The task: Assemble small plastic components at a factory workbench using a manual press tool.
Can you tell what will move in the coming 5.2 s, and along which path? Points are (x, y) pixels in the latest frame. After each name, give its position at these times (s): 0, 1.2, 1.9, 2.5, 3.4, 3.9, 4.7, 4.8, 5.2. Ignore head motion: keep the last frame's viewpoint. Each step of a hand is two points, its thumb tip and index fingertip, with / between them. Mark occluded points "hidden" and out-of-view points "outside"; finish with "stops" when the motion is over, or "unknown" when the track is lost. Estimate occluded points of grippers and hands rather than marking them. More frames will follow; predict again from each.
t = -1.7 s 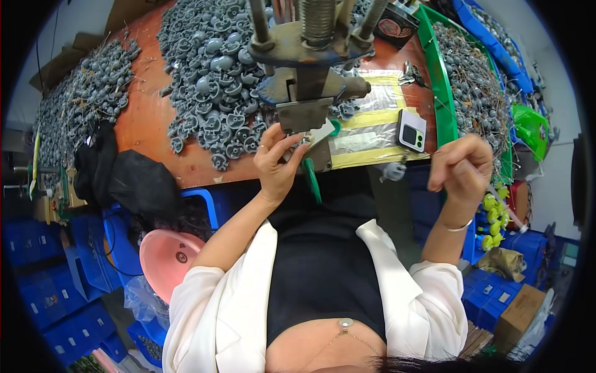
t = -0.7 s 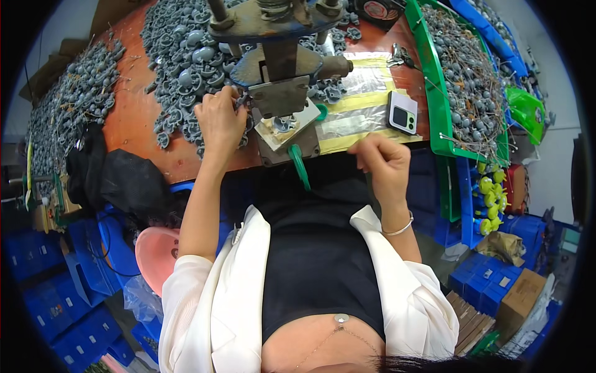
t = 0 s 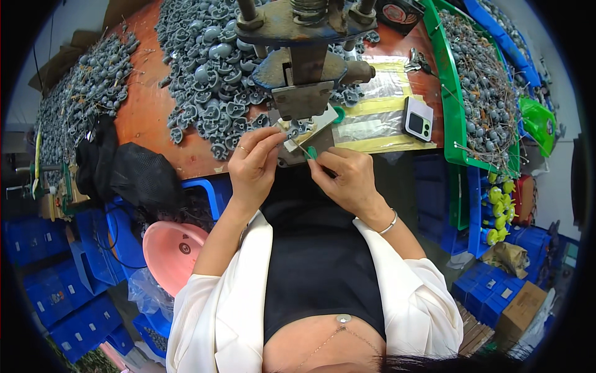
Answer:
press lever with red knob: hidden hidden hidden (431, 46) outside stops
gray ball on metal-tipped cord: (304, 151) (307, 158) (310, 135) (328, 153) hidden hidden hidden hidden hidden
gray plastic insert piece: (282, 133) (306, 159) (304, 128) (303, 124) hidden hidden hidden hidden hidden
gray plastic half shell: hidden hidden hidden hidden hidden hidden (249, 138) (257, 137) (297, 127)
left hand: (276, 146)/(280, 134) (297, 162)/(294, 143) (296, 135)/(297, 126) (295, 134)/(294, 126) (77, 139)/(85, 118) (178, 129)/(165, 120) (254, 133)/(254, 123) (273, 138)/(273, 123) (313, 135)/(298, 116)
right hand: (318, 158)/(327, 164) (317, 152)/(321, 147) (318, 138)/(319, 121) (372, 81)/(387, 53) (472, 92)/(474, 85) (499, 92)/(490, 88) (520, 115)/(514, 104) (536, 119)/(531, 107) (479, 146)/(472, 129)

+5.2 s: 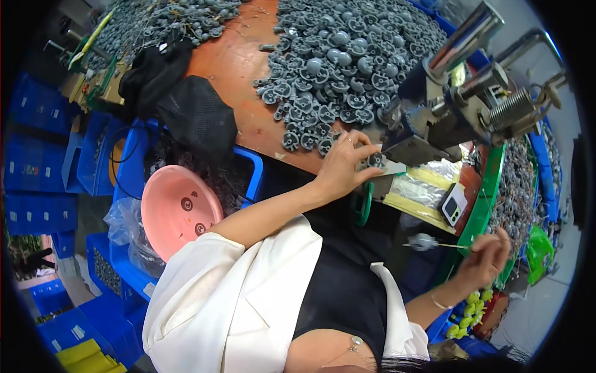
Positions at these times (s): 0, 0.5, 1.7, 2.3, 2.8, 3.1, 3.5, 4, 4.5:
press lever with red knob: (457, 75) hidden hidden hidden hidden hidden hidden (479, 215) (519, 86)
gray ball on metal-tipped cord: (423, 242) (393, 239) (361, 189) (377, 208) (367, 197) (369, 175) (370, 174) (370, 172) (361, 189)
gray plastic half shell: (375, 160) (379, 162) (379, 162) (379, 162) (379, 162) (379, 162) (379, 162) (379, 162) (364, 186)
gray plastic insert piece: hidden (274, 105) (358, 171) (389, 205) (372, 195) (366, 167) (374, 161) (370, 159) (359, 183)
left hand: (376, 172)/(372, 150) (281, 111)/(279, 105) (352, 171)/(363, 156) (371, 215)/(383, 211) (359, 200)/(370, 179) (360, 178)/(362, 167) (362, 165)/(368, 157) (360, 165)/(363, 156) (358, 211)/(357, 217)
right hand: (494, 241)/(494, 227) (399, 231)/(392, 221) (365, 203)/(356, 222) (389, 206)/(380, 204) (369, 196)/(373, 188) (370, 181)/(376, 173) (417, 165)/(416, 164) (448, 190)/(474, 180) (408, 230)/(408, 229)

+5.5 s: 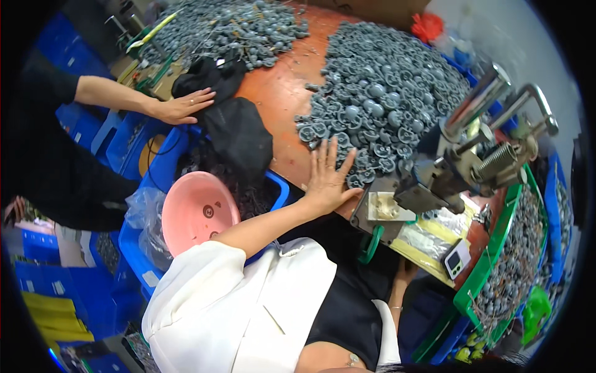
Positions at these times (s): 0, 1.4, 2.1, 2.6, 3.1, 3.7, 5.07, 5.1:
gray plastic half shell: hidden hidden (312, 142) (300, 135) (273, 121) (289, 131) (392, 204) (392, 204)
left hand: (361, 190)/(357, 149) (315, 127)/(316, 113) (321, 146)/(317, 132) (310, 132)/(310, 127) (265, 117)/(274, 110) (291, 128)/(295, 123) (370, 193)/(378, 174) (362, 185)/(370, 165)

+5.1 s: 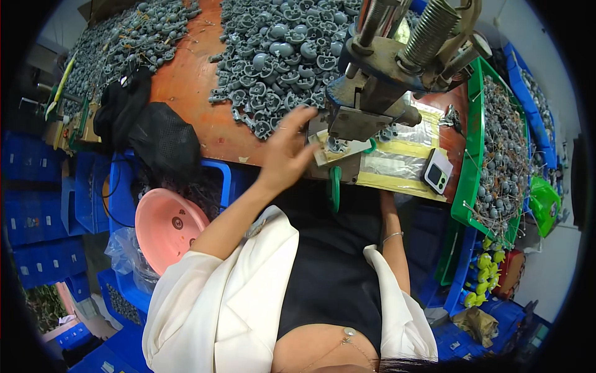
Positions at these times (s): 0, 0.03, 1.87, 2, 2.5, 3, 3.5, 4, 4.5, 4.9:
gray ball on metal-tipped cord: hidden hidden (549, 97) (560, 123) (446, 215) (336, 174) (332, 176) (340, 160) (334, 154) (334, 157)
gray plastic insert piece: hidden hidden (268, 134) (281, 132) (301, 160) (329, 164) (328, 171) (343, 164) (331, 147) (335, 146)
left hand: (315, 140)/(314, 117) (302, 135)/(301, 111) (261, 139)/(261, 127) (273, 137)/(275, 126) (297, 162)/(300, 152) (319, 167)/(323, 151) (325, 172)/(330, 159) (271, 123)/(270, 111) (324, 155)/(324, 146) (326, 150)/(328, 140)
right hand: (379, 184)/(383, 180) (379, 184)/(382, 180) (557, 98)/(552, 92) unknown

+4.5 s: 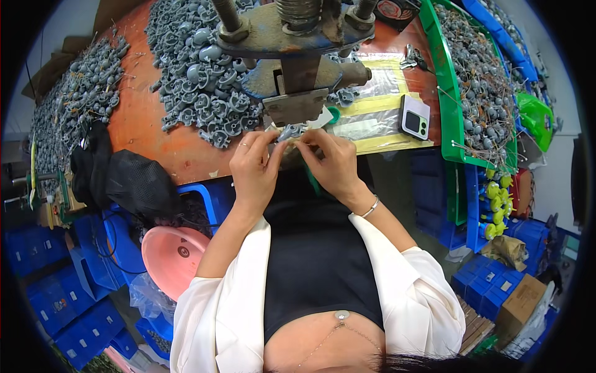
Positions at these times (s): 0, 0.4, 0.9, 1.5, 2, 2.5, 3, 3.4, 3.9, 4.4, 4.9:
press lever with red knob: hidden hidden (374, 3) outside outside outside outside outside outside outside hidden
gray ball on metal-tipped cord: (294, 140) (295, 142) (307, 140) (286, 131) hidden hidden hidden hidden hidden hidden hidden
gray ball on metal-tipped cord: hidden hidden hidden hidden hidden hidden (545, 65) (411, 171) (330, 191) stops
gray plastic insert piece: (289, 133) (293, 131) (298, 125) (287, 129) hidden hidden hidden hidden hidden hidden hidden
gray plastic half shell: hidden hidden hidden hidden hidden hidden hidden hidden (183, 100) (268, 129) (291, 129)
left hand: (285, 144)/(281, 136) (285, 138)/(283, 129) (287, 137)/(289, 128) (280, 157)/(278, 155) (74, 126)/(82, 105) (179, 123)/(172, 109) (184, 123)/(178, 107) (180, 121)/(172, 111) (193, 100)/(183, 92) (284, 133)/(264, 115) (298, 134)/(287, 116)
right hand: (302, 145)/(305, 136) (312, 138)/(315, 133) outside (425, 93)/(434, 75) (460, 98)/(456, 95) (484, 88)/(487, 93) unknown

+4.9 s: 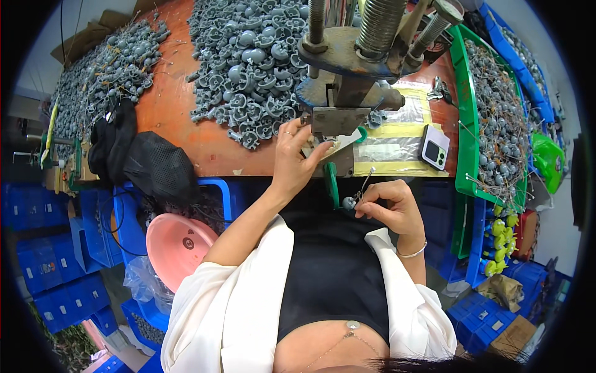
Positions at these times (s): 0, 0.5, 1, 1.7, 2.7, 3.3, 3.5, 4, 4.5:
press lever with red knob: hidden hidden hidden hidden hidden hidden hidden (386, 24) (390, 146)
gray ball on metal-tipped cord: (349, 202) (349, 198) (352, 201) (332, 178) (329, 168) (328, 148) (330, 150) (342, 172) (338, 167)
gray plastic insert piece: hidden (196, 110) (196, 122) (313, 163) (327, 166) (322, 142) (325, 141) (324, 138) (314, 141)
left hand: (327, 147)/(319, 128) (204, 122)/(205, 112) (201, 125)/(199, 118) (313, 169)/(314, 149) (301, 166)/(296, 148) (318, 148)/(315, 136) (318, 148)/(315, 136) (320, 147)/(318, 136) (303, 153)/(297, 145)
right hand: (364, 206)/(365, 210) (364, 203)/(363, 207) (358, 204)/(365, 208) (340, 185)/(350, 192) (343, 162)/(347, 160) (330, 151)/(337, 138) (339, 148)/(345, 135) (410, 26)/(409, 3) (396, 163)/(433, 141)

